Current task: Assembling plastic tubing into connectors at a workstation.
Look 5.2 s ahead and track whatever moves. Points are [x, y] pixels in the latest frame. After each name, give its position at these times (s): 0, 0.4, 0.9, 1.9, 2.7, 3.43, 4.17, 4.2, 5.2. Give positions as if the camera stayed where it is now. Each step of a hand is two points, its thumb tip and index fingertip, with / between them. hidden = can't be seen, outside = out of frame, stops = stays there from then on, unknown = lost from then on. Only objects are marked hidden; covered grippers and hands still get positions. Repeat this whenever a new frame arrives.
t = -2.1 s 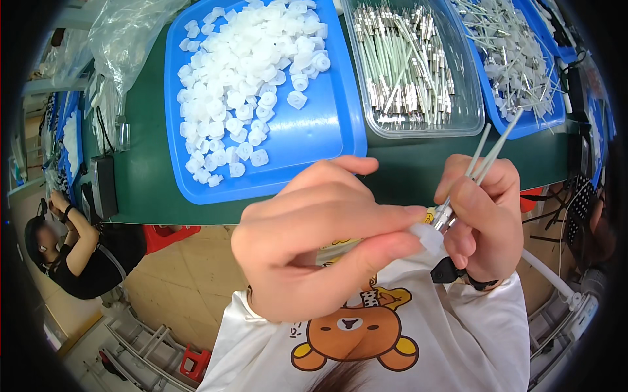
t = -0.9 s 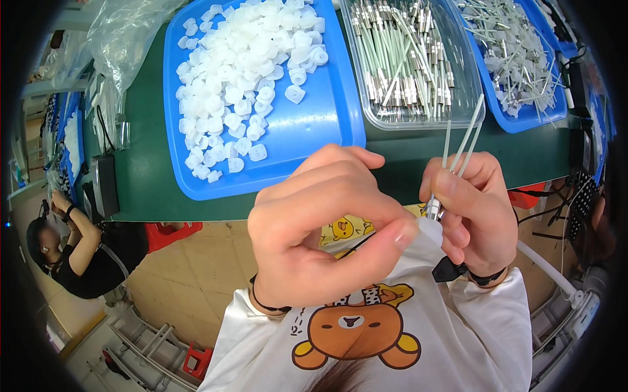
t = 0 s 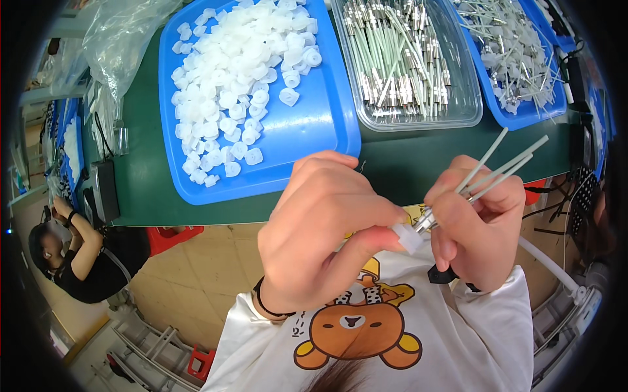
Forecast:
translucent white plastic cap: [408, 238] [448, 185] hidden hidden hidden hidden hidden hidden hidden
translucent white plastic cap: hidden hidden hidden hidden [345, 133] [434, 278] [436, 286] [437, 285] [431, 277]
bunch of thin metal-tipped tubes: [466, 189] [518, 153] [516, 147] [510, 137] [524, 167] [537, 289] [487, 339] [488, 338] [481, 333]
left hand: [400, 225]/[386, 212] [382, 197]/[361, 165] [324, 175]/[322, 163] [290, 130]/[282, 114] [350, 151]/[328, 123] [410, 303]/[423, 233] [408, 300]/[433, 256] [410, 298]/[434, 254] [407, 299]/[430, 244]
right hand: [440, 195]/[431, 201] [495, 145]/[487, 155] unknown

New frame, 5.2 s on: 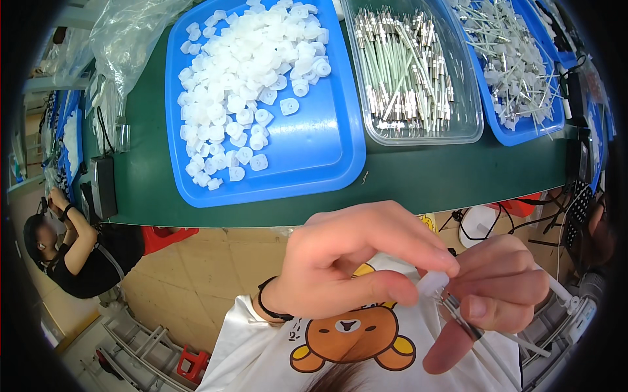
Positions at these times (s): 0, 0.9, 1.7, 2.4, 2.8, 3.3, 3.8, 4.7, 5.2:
translucent white plastic cap: [433, 284] [435, 300] [440, 262] [410, 265] [455, 158] hidden hidden hidden hidden
translucent white plastic cap: [289, 106] [289, 106] [289, 106] [289, 106] [289, 106] [289, 106] [289, 106] [361, 330] [401, 351]
bunch of thin metal-tipped tubes: [477, 336] [473, 342] [476, 209] [468, 223] [509, 161] [584, 115] [530, 235] [515, 253] [497, 314]
left hand: [410, 304]/[432, 254] [410, 339]/[424, 278] [419, 279]/[422, 236] [407, 250]/[400, 238] [370, 186]/[358, 158] [259, 185]/[256, 174] [272, 152]/[259, 141] [360, 284]/[358, 246] [402, 318]/[406, 295]
right hand: [403, 368]/[465, 310] [407, 368]/[448, 313] [486, 225]/[441, 239] [422, 242]/[421, 230] [482, 143]/[473, 131] [574, 108]/[570, 104] [512, 238]/[521, 209] [493, 255]/[513, 236] [465, 319]/[494, 302]

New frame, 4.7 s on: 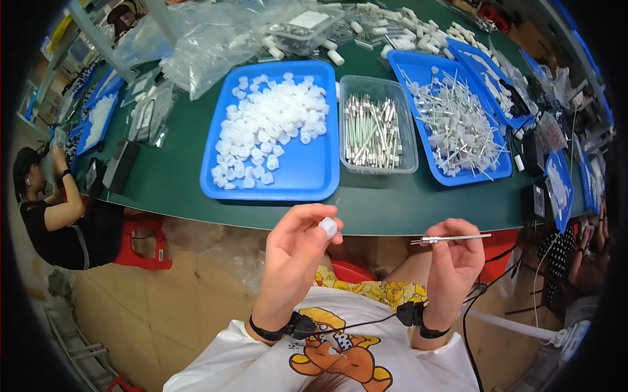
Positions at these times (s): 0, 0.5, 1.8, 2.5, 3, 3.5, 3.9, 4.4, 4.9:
translucent white plastic cap: [328, 227] [363, 261] [361, 291] [354, 279] [352, 278] [348, 280] [351, 279] [358, 280] [371, 268]
bunch of thin metal-tipped tubes: [451, 238] [440, 265] [396, 314] [385, 310] [398, 305] [396, 301] [392, 310] [394, 307] [411, 258]
left hand: [327, 237]/[328, 211] [360, 278]/[360, 247] [354, 298]/[377, 280] [339, 272]/[367, 275] [337, 268]/[367, 274] [338, 274]/[361, 273] [339, 278]/[361, 273] [347, 281]/[369, 276] [363, 283]/[371, 249]
right hand: [433, 243]/[446, 224] [413, 276]/[434, 256] [384, 330]/[396, 313] [375, 321]/[382, 308] [378, 312]/[384, 292] [369, 310]/[383, 287] [370, 317]/[379, 301] [368, 314]/[381, 298] [384, 274]/[400, 253]

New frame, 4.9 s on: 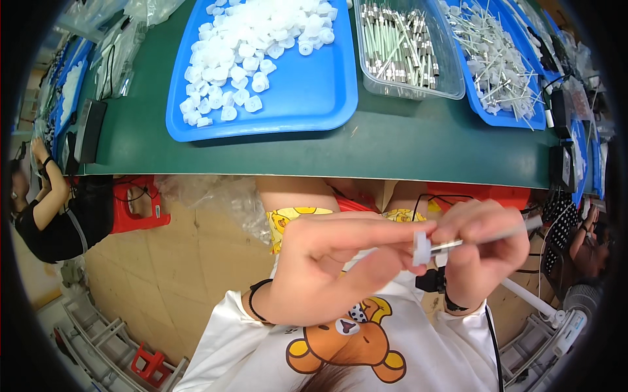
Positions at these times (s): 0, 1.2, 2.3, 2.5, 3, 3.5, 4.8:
bunch of thin metal-tipped tubes: [481, 236] [468, 208] hidden hidden hidden hidden hidden
left hand: [405, 268]/[420, 215] [409, 241]/[416, 215] [333, 151]/[334, 136] [340, 151]/[339, 132] stops
right hand: [437, 254]/[467, 228] [440, 224]/[443, 207] [454, 31]/[439, 16] [433, 28]/[412, 17] [431, 35]/[426, 28] [438, 59]/[438, 53] [408, 70]/[401, 62]

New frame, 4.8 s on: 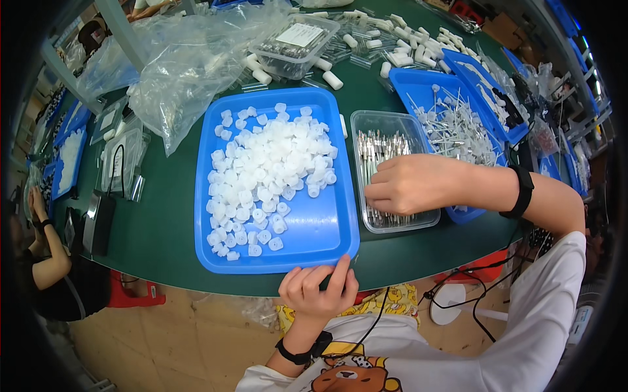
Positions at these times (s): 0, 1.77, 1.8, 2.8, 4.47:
bunch of thin metal-tipped tubes: hidden [410, 280] [410, 282] [452, 198] [422, 224]
left hand: [346, 272]/[344, 259] [380, 242]/[401, 233] [379, 239]/[401, 233] [386, 248]/[409, 235] [413, 257]/[420, 243]
right hand: [392, 200]/[386, 195] [425, 254]/[415, 234] [426, 258]/[418, 235] [447, 202]/[438, 197] [411, 248]/[389, 241]

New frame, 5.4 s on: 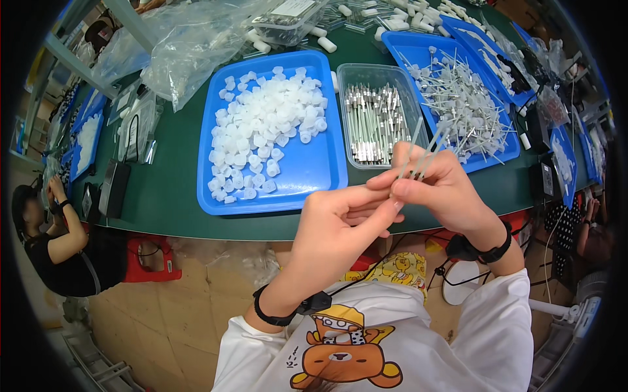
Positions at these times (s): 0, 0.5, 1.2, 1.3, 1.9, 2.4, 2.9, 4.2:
translucent white plastic cap: hidden hidden [297, 147] [308, 161] [344, 208] [385, 261] [376, 262] [371, 265]
bunch of thin metal-tipped tubes: [417, 162] [464, 167] [448, 171] [447, 174] [462, 242] [455, 268] [442, 274] [439, 272]
left hand: [396, 206]/[400, 190] [280, 166]/[275, 156] [304, 152]/[298, 138] [316, 165]/[314, 148] [373, 274]/[377, 236] [382, 282]/[371, 257] [374, 282]/[362, 254] [369, 284]/[356, 255]
right hand: [397, 184]/[377, 182] [448, 170]/[427, 162] [437, 179]/[407, 172] [437, 184]/[407, 176] [441, 256]/[413, 252] [407, 300]/[401, 277] [401, 311]/[393, 290] [404, 309]/[385, 287]

